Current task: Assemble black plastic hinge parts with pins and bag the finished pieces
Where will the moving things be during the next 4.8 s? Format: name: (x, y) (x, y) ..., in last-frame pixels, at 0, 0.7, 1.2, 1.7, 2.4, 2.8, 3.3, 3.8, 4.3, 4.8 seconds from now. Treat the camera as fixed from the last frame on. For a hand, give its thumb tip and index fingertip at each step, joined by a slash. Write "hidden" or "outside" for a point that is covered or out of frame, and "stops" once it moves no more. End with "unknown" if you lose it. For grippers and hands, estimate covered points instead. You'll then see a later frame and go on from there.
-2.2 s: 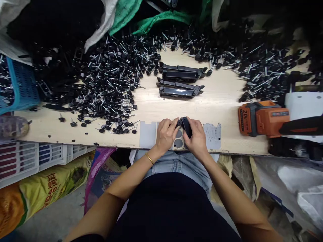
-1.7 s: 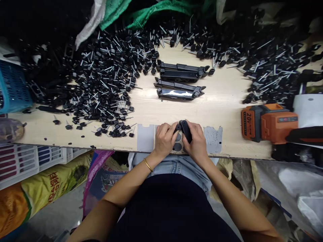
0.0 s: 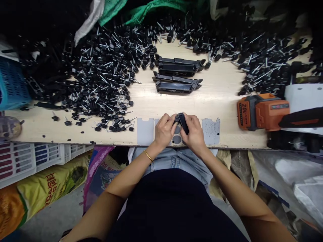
black plastic channel housing: (183, 123) (184, 123) (183, 122) (183, 124) (172, 116) (182, 118) (180, 132) (178, 133) (177, 135) (181, 142)
short black plastic link: (176, 120) (176, 119) (176, 119) (167, 120) (164, 135) (171, 140) (181, 162) (183, 160) (181, 164) (176, 162)
black forked hinge arm: hidden hidden hidden hidden (207, 123) (199, 109) (208, 111) (201, 113) (202, 114) (203, 121)
left hand: (177, 121)/(177, 114) (178, 116)/(182, 110) (178, 116)/(183, 106) (169, 118)/(171, 113) (162, 122)/(163, 106) (178, 121)/(176, 117) (186, 139)/(184, 133) (185, 142)/(182, 130) (186, 146)/(182, 130) (177, 150)/(181, 140)
right hand: (182, 128)/(180, 112) (184, 128)/(182, 109) (184, 126)/(179, 110) (234, 8)/outside (231, 115)/(226, 109) (195, 113)/(202, 120) (204, 104)/(202, 114) (188, 114)/(182, 118) (193, 114)/(193, 128) (192, 121)/(190, 135)

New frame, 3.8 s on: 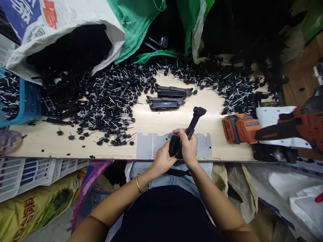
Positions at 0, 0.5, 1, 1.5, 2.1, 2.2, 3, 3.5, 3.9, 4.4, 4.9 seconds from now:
black plastic channel housing: (174, 146) (173, 148) (177, 154) (179, 144) (176, 132) (175, 132) (169, 130) stops
short black plastic link: (179, 173) (177, 177) (173, 175) (169, 172) (156, 143) (156, 143) (158, 140) (158, 140) (158, 137) (158, 138) (158, 141)
black forked hinge arm: (191, 128) (192, 129) (193, 134) (201, 138) (199, 134) (198, 133) (196, 135) (198, 135) (198, 138) (198, 139) (198, 136)
left hand: (181, 154)/(177, 144) (181, 157)/(177, 143) (174, 162)/(176, 153) (173, 150)/(177, 143) (174, 133)/(177, 129) (174, 132)/(177, 129) (138, 102)/(141, 101) (147, 124)/(149, 123) (151, 124)/(152, 125) (153, 123)/(153, 126) (156, 130)/(161, 126)
right hand: (181, 128)/(177, 132) (185, 129)/(186, 140) (185, 134)/(184, 147) (191, 133)/(188, 142) (179, 137)/(177, 129) (180, 137)/(178, 129) (206, 103)/(206, 103) (183, 129)/(181, 128) (184, 134)/(180, 129) (183, 133)/(180, 130) (182, 140)/(183, 126)

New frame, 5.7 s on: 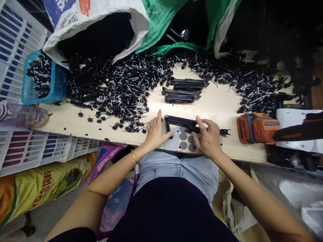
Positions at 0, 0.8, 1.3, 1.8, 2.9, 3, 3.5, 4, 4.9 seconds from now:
black plastic channel housing: (181, 121) (185, 120) (189, 118) (189, 135) (185, 148) (184, 149) (184, 146) (176, 128) (189, 133)
short black plastic link: (168, 126) (168, 123) (172, 129) (186, 158) (181, 168) (179, 170) (183, 168) hidden hidden
black forked hinge arm: (208, 131) (209, 131) (209, 131) (225, 118) (224, 131) (215, 129) (214, 121) (202, 121) (204, 127)
left hand: (173, 130)/(162, 109) (169, 127)/(165, 115) (185, 119)/(183, 115) (197, 143)/(194, 138) (196, 138)/(197, 137) (196, 140)/(198, 140) (189, 131)/(194, 132) (178, 133)/(182, 123) (207, 142)/(204, 119)
right hand: (191, 131)/(191, 115) (179, 122)/(168, 112) (196, 143)/(192, 141) (216, 114)/(208, 125) (211, 128)/(201, 138) (204, 127)/(198, 140) (204, 119)/(196, 130) (205, 127)/(219, 114) (202, 118)/(186, 113)

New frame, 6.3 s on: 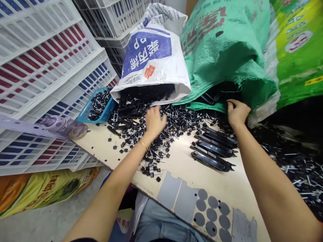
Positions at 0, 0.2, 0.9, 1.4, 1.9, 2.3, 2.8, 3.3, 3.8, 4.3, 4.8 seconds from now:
black plastic channel housing: hidden (224, 120) (220, 212) (219, 201) (214, 202) (210, 204) (210, 204) (211, 205) (203, 204) (201, 201) (201, 199)
short black plastic link: hidden hidden (191, 185) (197, 193) (199, 193) (201, 194) (203, 197) (205, 196) (190, 186) (188, 184) (187, 182)
black forked hinge arm: hidden hidden hidden hidden hidden hidden hidden hidden hidden (301, 106) (289, 208)
left hand: (165, 116)/(161, 108) (146, 110)/(145, 107) (191, 187)/(196, 181) (198, 193)/(199, 188) (202, 196)/(200, 188) (202, 197)/(202, 188) (205, 201)/(205, 193) (210, 199)/(210, 192) (194, 185)/(196, 180) (190, 182)/(193, 177) (189, 181)/(192, 172)
right hand: (229, 103)/(227, 100) (235, 135)/(230, 127) (244, 222)/(227, 205) (212, 199)/(222, 195) (210, 207)/(211, 193) (208, 206)/(209, 190) (209, 209)/(208, 190) (210, 211)/(211, 191) (239, 188)/(236, 179) (291, 114)/(303, 116) (308, 186)/(309, 186)

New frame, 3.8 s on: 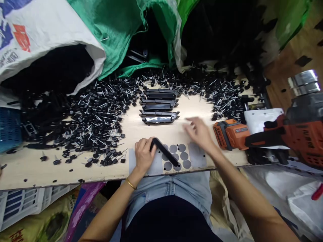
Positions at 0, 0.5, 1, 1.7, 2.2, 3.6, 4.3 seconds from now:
black plastic channel housing: (166, 152) (164, 151) (163, 150) (166, 153) (165, 167) (164, 152) (166, 148)
short black plastic link: (152, 145) (150, 145) (149, 144) (164, 182) (169, 205) hidden (145, 162)
black forked hinge arm: hidden (209, 25) (210, 118) (190, 139) (182, 146) (191, 149) (187, 144)
left hand: (155, 143)/(156, 138) (151, 142)/(153, 137) (151, 142)/(150, 133) (167, 155)/(166, 150) (170, 169)/(170, 166) (159, 152)/(163, 148) (164, 150)/(165, 144)
right hand: (185, 125)/(183, 119) (205, 38)/(214, 37) (215, 94)/(218, 95) (186, 148)/(188, 146) (174, 152)/(171, 157) (180, 153)/(183, 162) (171, 154)/(169, 143)

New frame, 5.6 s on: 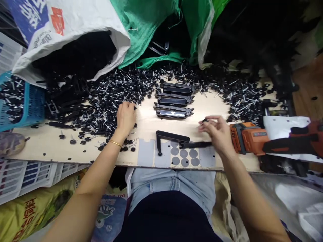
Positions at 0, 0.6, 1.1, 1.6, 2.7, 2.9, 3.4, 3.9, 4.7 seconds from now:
black plastic channel housing: (173, 136) (174, 135) (173, 137) (171, 136) (179, 140) (177, 139) (165, 180) (180, 179) (175, 126)
short black plastic link: (159, 145) (160, 144) (158, 144) (160, 145) (160, 153) (158, 151) hidden hidden hidden
black forked hinge arm: (199, 145) (204, 143) (202, 145) (204, 146) (204, 147) (203, 148) (191, 192) (201, 176) (188, 121)
metal pin with black knob: (203, 121) (191, 136) hidden hidden hidden hidden hidden hidden hidden
left hand: (133, 110)/(135, 105) (156, 134)/(157, 130) (159, 133)/(159, 131) (157, 134)/(160, 127) (167, 163)/(176, 136) (163, 156)/(175, 135) (167, 192)/(178, 176) (190, 209)/(191, 168) (187, 129)/(189, 116)
right hand: (204, 122)/(207, 117) (190, 139)/(191, 134) (189, 147)/(187, 136) (174, 145)/(168, 133) (189, 152)/(189, 139) (191, 148)/(187, 137) (193, 207)/(205, 196) (201, 169)/(179, 155) (175, 56)/(179, 46)

